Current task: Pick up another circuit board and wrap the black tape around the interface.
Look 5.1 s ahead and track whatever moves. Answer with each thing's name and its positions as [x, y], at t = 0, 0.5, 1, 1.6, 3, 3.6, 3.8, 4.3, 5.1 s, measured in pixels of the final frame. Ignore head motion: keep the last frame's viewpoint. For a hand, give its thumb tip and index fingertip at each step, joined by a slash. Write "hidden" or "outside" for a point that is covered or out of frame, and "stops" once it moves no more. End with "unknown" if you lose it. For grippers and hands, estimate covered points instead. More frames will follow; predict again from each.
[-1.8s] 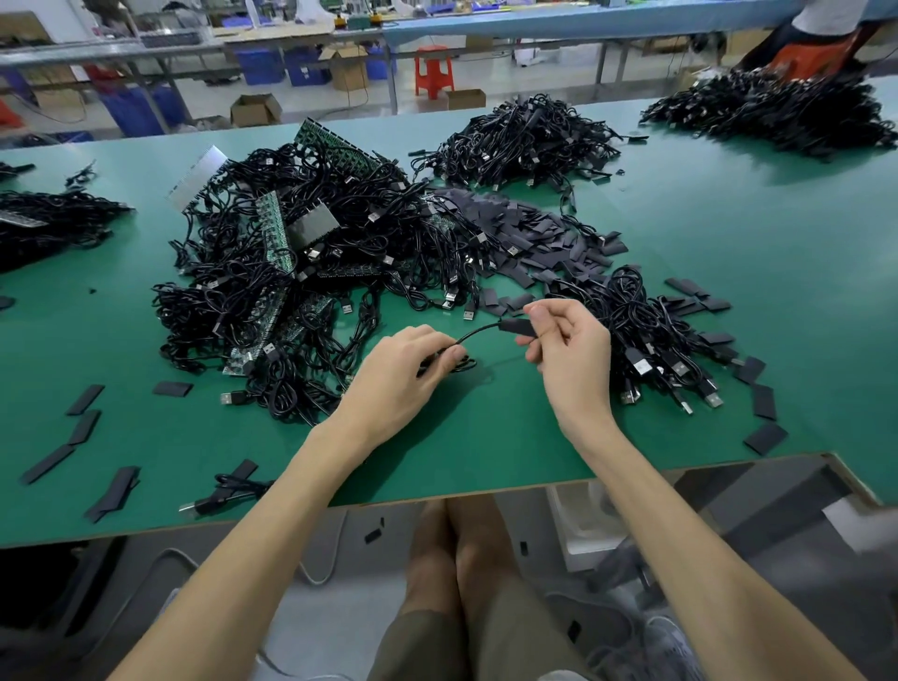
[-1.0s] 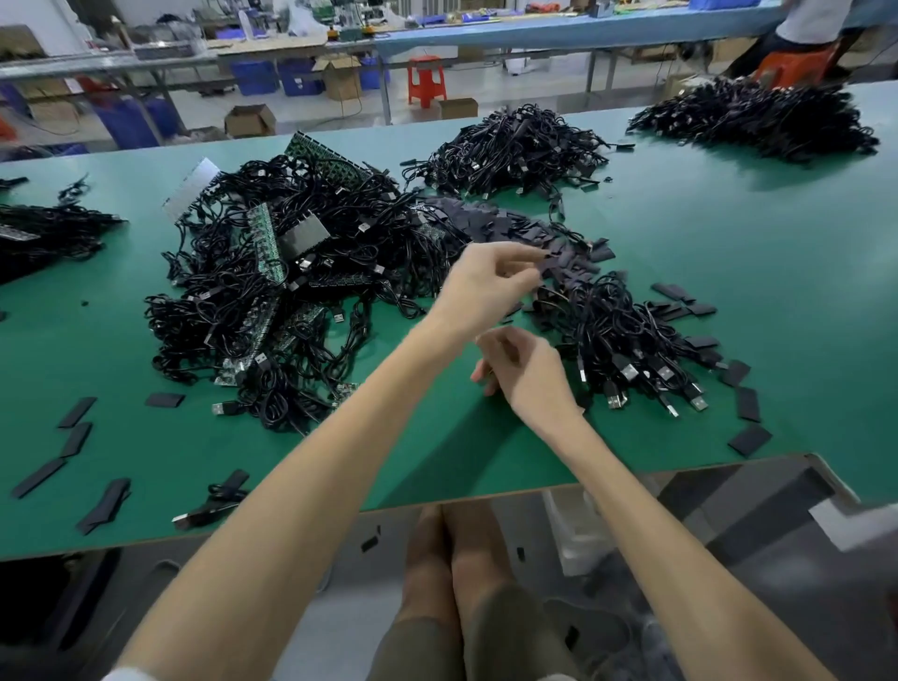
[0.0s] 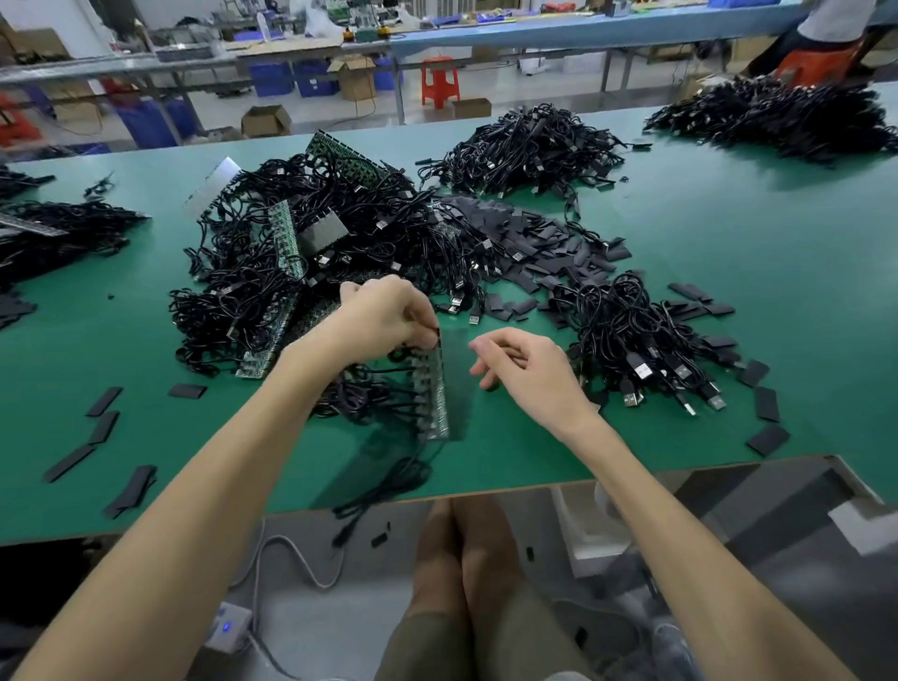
green circuit board panel with attached cables: [429, 390] [504, 392] [506, 390] [508, 391] [497, 388] [499, 376] stops
coiled black USB cable with small circuit board: hidden hidden hidden hidden [439, 297] [420, 338] [410, 332] [423, 349] [409, 348]
left hand: [437, 340]/[436, 332] [479, 334]/[477, 334] [479, 333]/[479, 338] [476, 338]/[480, 338] [439, 206]/[436, 208] [426, 269]/[435, 289] [404, 265]/[425, 291] [439, 364]/[430, 329] [438, 376]/[414, 330]
right hand: [477, 342]/[472, 354] [485, 350]/[496, 373] [486, 349]/[507, 373] [484, 347]/[511, 373] [477, 347]/[486, 366] [489, 339]/[505, 368] [494, 335]/[512, 364] stops

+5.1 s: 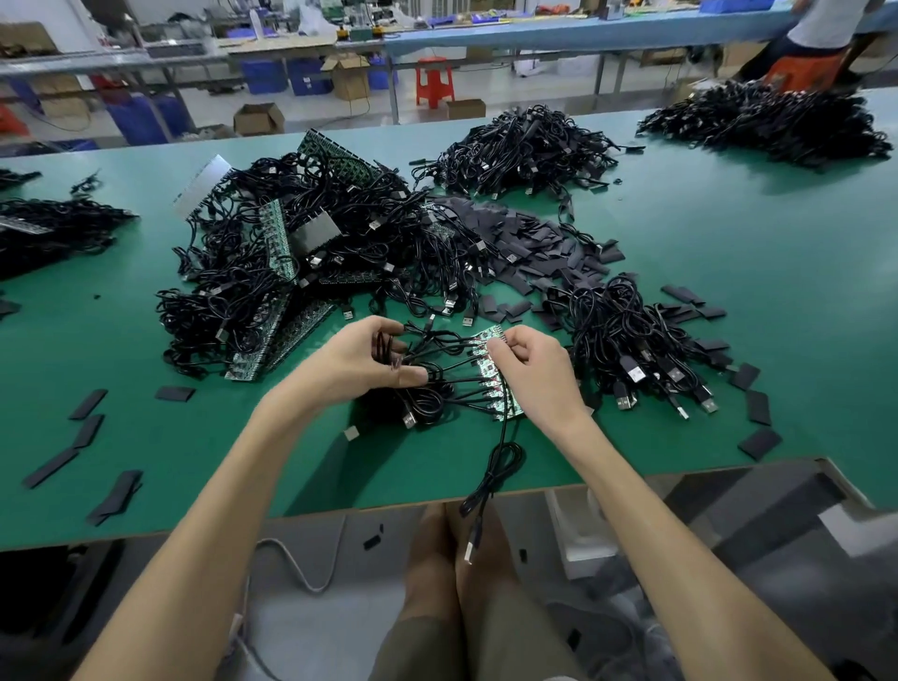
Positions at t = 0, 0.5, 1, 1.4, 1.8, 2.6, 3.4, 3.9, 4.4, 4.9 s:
green circuit board panel with attached cables: [497, 375] [496, 374] [496, 376] [494, 375] [494, 377] [494, 393] [488, 369] [456, 394] [400, 388] [400, 388]
coiled black USB cable with small circuit board: [403, 351] [400, 336] [397, 323] [403, 305] [384, 307] [484, 306] [505, 304] [473, 327] [421, 333] [422, 338]
left hand: [432, 379]/[407, 332] [391, 263]/[431, 320] [356, 243]/[421, 286] [421, 233]/[410, 272] [355, 244]/[369, 268] [501, 292]/[498, 284] [524, 297]/[526, 285] [481, 323]/[478, 309] [422, 333]/[420, 319] [423, 314]/[428, 325]
right hand: [491, 338]/[505, 369] [492, 338]/[511, 369] [488, 340]/[504, 369] [487, 341]/[499, 370] [487, 342]/[499, 370] [464, 349]/[490, 375] [498, 341]/[489, 326] [469, 364]/[477, 330] [479, 350]/[487, 306] [488, 343]/[489, 336]

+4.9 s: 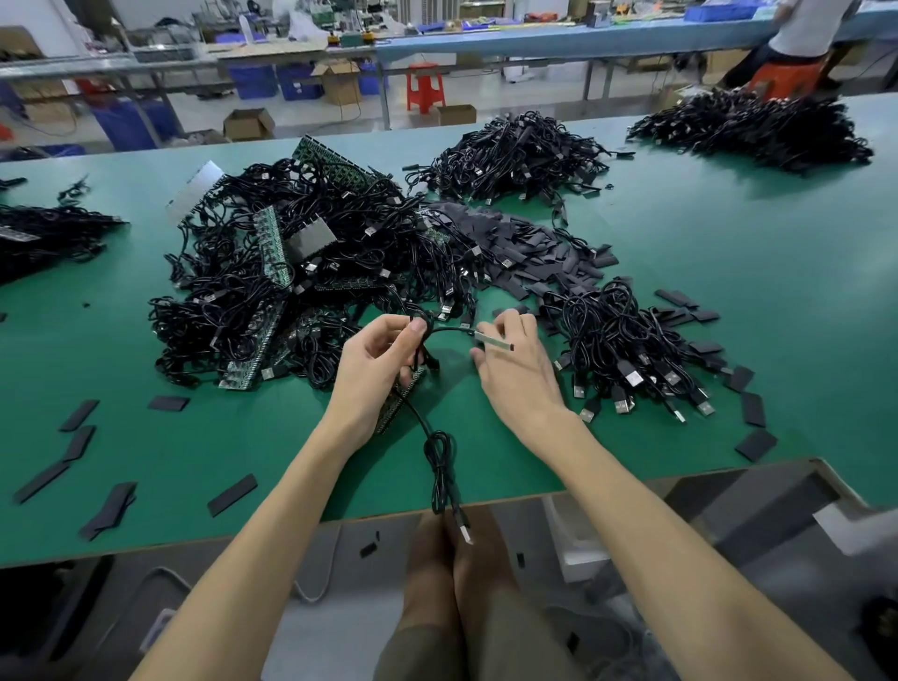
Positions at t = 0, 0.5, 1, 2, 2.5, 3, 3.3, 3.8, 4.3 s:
coiled black USB cable with small circuit board: [420, 344] [414, 350] [396, 356] [408, 349] [418, 351] [432, 351] [425, 347] [423, 352] [422, 357]
left hand: [420, 320]/[426, 331] [409, 317]/[424, 345] [398, 316]/[407, 341] [413, 329]/[423, 353] [434, 344]/[453, 311] [460, 345]/[466, 324] [453, 336]/[452, 332] stops
right hand: [485, 348]/[486, 341] [512, 358]/[490, 336] [515, 354]/[494, 340] [456, 347]/[472, 341] [469, 337]/[480, 346] [467, 336]/[475, 338] [478, 328]/[502, 297] [478, 350]/[478, 313] [479, 355]/[473, 320]

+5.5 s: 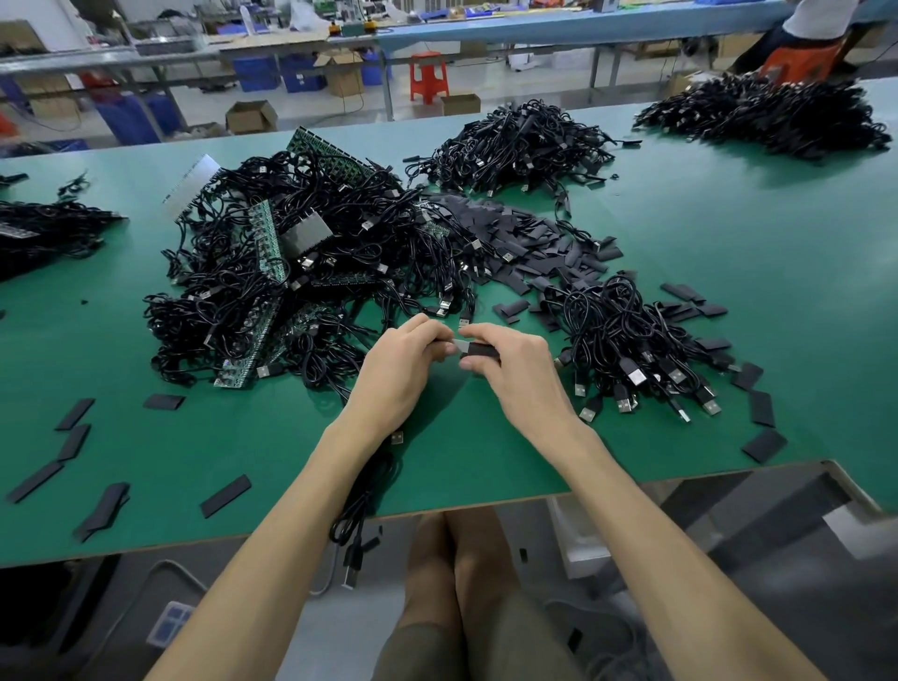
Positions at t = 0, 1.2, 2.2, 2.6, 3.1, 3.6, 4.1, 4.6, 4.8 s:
flat black tape sleeve: [481, 351] [472, 347] [467, 355] [466, 354] [464, 356] [460, 341] stops
right hand: [466, 359]/[464, 327] [465, 352]/[467, 344] [456, 359]/[461, 347] [459, 356]/[463, 346] [453, 361]/[459, 346] [463, 344]/[467, 333] stops

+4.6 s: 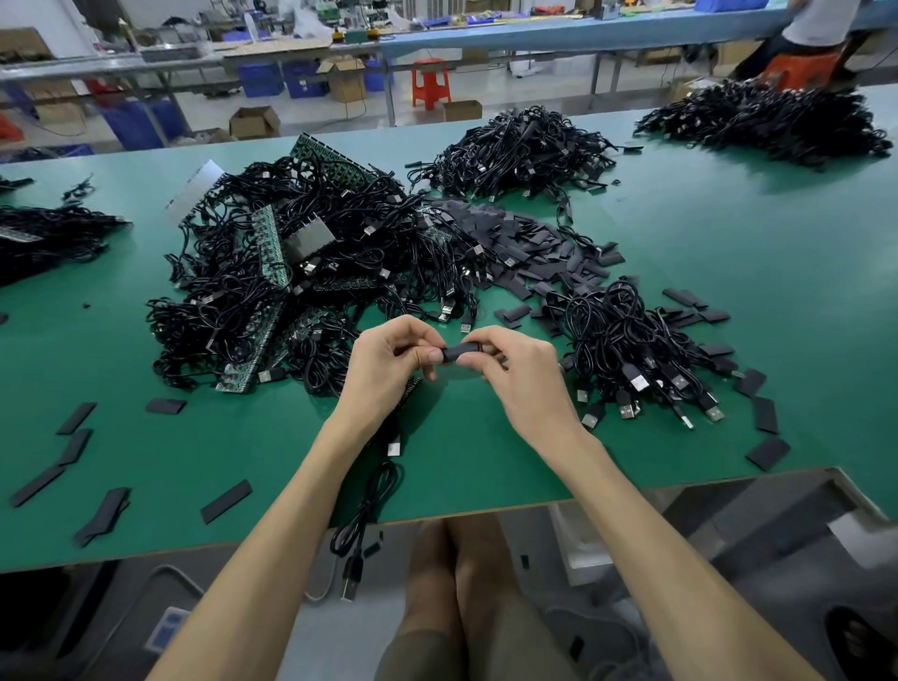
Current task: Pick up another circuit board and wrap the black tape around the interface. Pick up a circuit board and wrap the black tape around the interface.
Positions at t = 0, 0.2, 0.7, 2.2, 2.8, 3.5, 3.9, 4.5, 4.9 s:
coiled black USB cable with small circuit board: [414, 378] [414, 376] [418, 369] [421, 372] [420, 371] [434, 370] [445, 353] [569, 307] hidden
flat black tape sleeve: [462, 350] [462, 348] [470, 346] [478, 357] [481, 354] [490, 347] [464, 259] hidden hidden
left hand: [435, 356]/[435, 350] [439, 351]/[437, 348] [455, 353]/[455, 353] [447, 363]/[455, 358] [453, 359]/[455, 358] [463, 361]/[467, 350] [456, 285]/[469, 302] [527, 271]/[533, 264] [409, 395]/[388, 365]
right hand: [460, 356]/[462, 343] [466, 353]/[463, 338] [488, 339]/[481, 344] [466, 358]/[465, 353] [469, 357]/[468, 348] [473, 343]/[472, 348] [500, 319]/[491, 329] [487, 339]/[485, 346] [483, 337]/[481, 340]

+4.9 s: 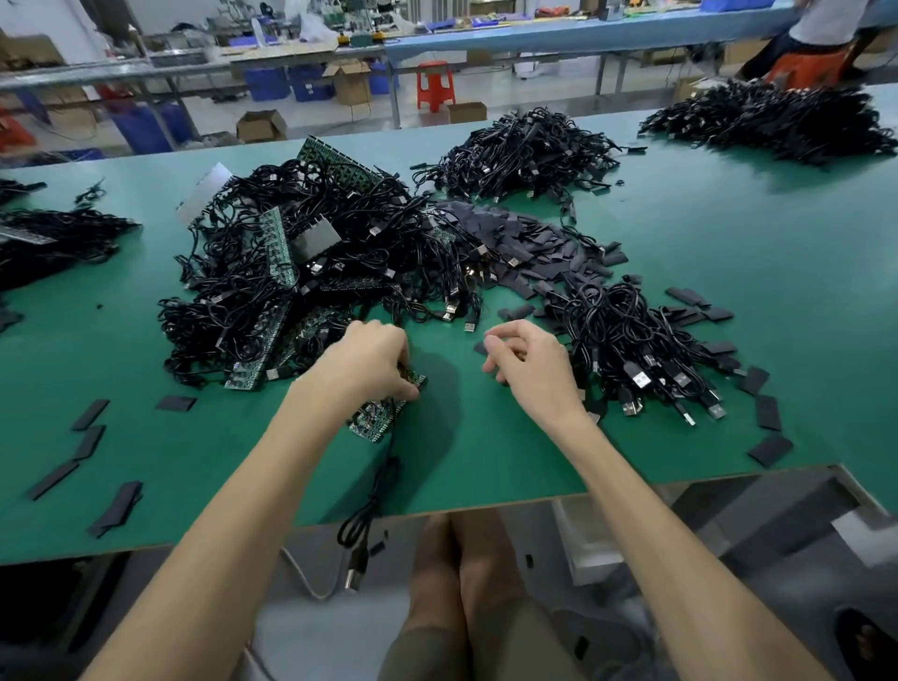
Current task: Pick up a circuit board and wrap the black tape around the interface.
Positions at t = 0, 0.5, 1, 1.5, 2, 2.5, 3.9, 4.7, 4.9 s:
green circuit board panel with attached cables: [386, 404] [408, 395] [452, 381] [456, 382] [462, 382] [469, 389] [427, 399] hidden hidden
coiled black USB cable with small circuit board: hidden hidden hidden hidden hidden [430, 343] [409, 387] [441, 390] [442, 391]
left hand: [415, 394]/[395, 364] [435, 384]/[425, 353] [467, 335]/[459, 323] [458, 332]/[460, 333] [457, 338]/[464, 338] [457, 332]/[455, 333] [443, 352]/[435, 355] [464, 344]/[468, 340] [464, 349]/[466, 343]
right hand: [488, 336]/[487, 339] [476, 341]/[474, 346] [453, 364]/[464, 371] [460, 357]/[473, 383] [469, 359]/[484, 385] [464, 352]/[480, 379] [466, 357]/[459, 352] [477, 351]/[482, 353] [479, 349]/[487, 355]

